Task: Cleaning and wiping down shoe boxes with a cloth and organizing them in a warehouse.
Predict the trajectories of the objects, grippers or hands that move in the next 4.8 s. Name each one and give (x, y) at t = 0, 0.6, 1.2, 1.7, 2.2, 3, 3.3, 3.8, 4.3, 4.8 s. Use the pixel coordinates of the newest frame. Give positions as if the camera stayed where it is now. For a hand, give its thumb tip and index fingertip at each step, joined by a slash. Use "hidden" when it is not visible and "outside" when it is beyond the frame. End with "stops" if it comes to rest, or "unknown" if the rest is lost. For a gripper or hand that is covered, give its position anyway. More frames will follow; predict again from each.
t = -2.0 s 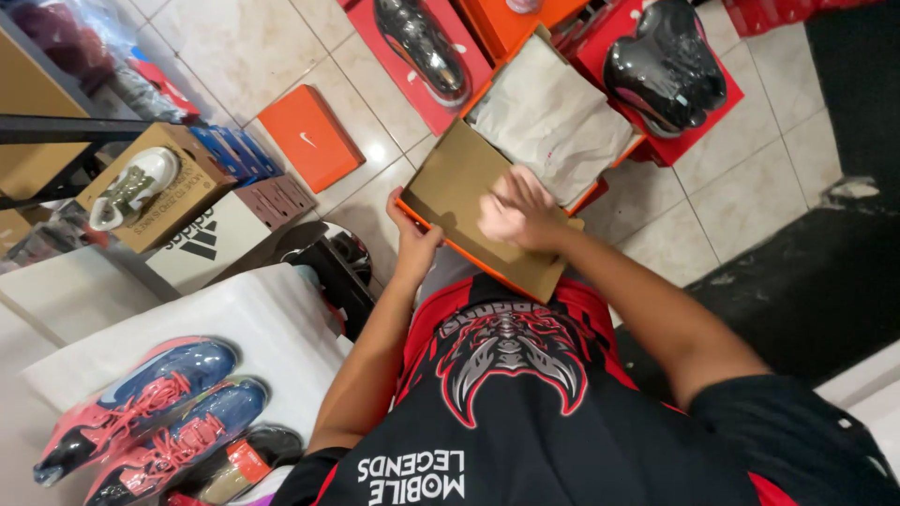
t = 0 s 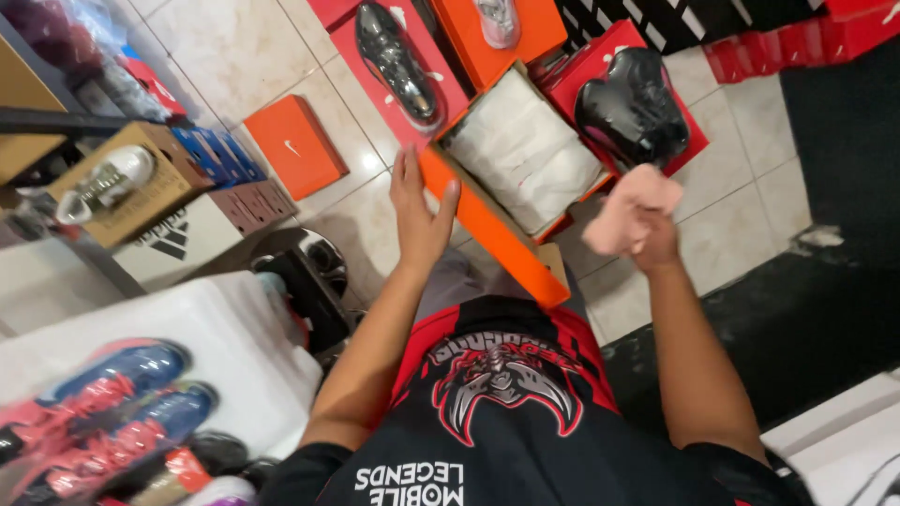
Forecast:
orange Nike shoe box: (510, 177) (537, 149) (512, 161) (525, 236) (481, 371) (424, 454) (420, 444) (420, 436) (404, 455) (418, 492)
pink cloth: (630, 208) (624, 190) (596, 189) (628, 185) (511, 225) (428, 382) (423, 381) (415, 387) (427, 382) (467, 298)
left hand: (461, 185)/(411, 143) (485, 132)/(452, 108) (464, 180)/(437, 180) (511, 315)/(441, 291) (508, 400)/(478, 396) (448, 466)/(462, 454) (442, 461)/(460, 449) (459, 454)/(465, 434) (443, 466)/(430, 484) (404, 390)/(379, 391)
right hand: (640, 210)/(636, 204) (634, 164)/(621, 166) (586, 166)/(577, 172) (598, 160)/(603, 170) (510, 250)/(493, 231) (433, 400)/(417, 384) (428, 397)/(409, 383) (418, 404)/(402, 389) (420, 399)/(418, 371) (488, 279)/(459, 273)

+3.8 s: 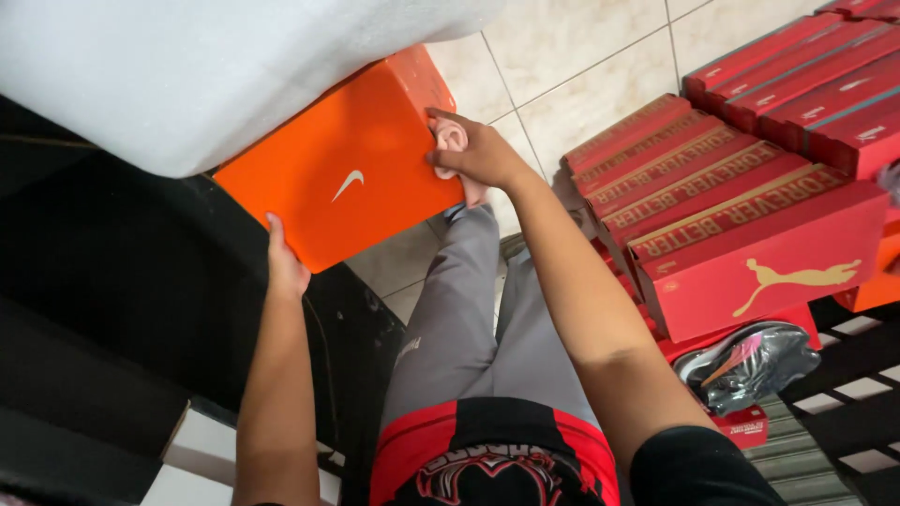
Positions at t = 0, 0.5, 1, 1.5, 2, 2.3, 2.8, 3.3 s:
orange Nike shoe box: (345, 166) (376, 183) (489, 357) (489, 357) hidden hidden hidden hidden
pink cloth: (453, 152) (591, 249) outside (819, 198) outside outside outside outside
left hand: (269, 211)/(292, 204) (323, 243)/(271, 220) (714, 280)/(748, 232) (765, 91)/(767, 58) outside outside outside outside
right hand: (427, 164)/(429, 112) (579, 250)/(585, 212) outside (859, 222)/(837, 196) outside outside outside outside

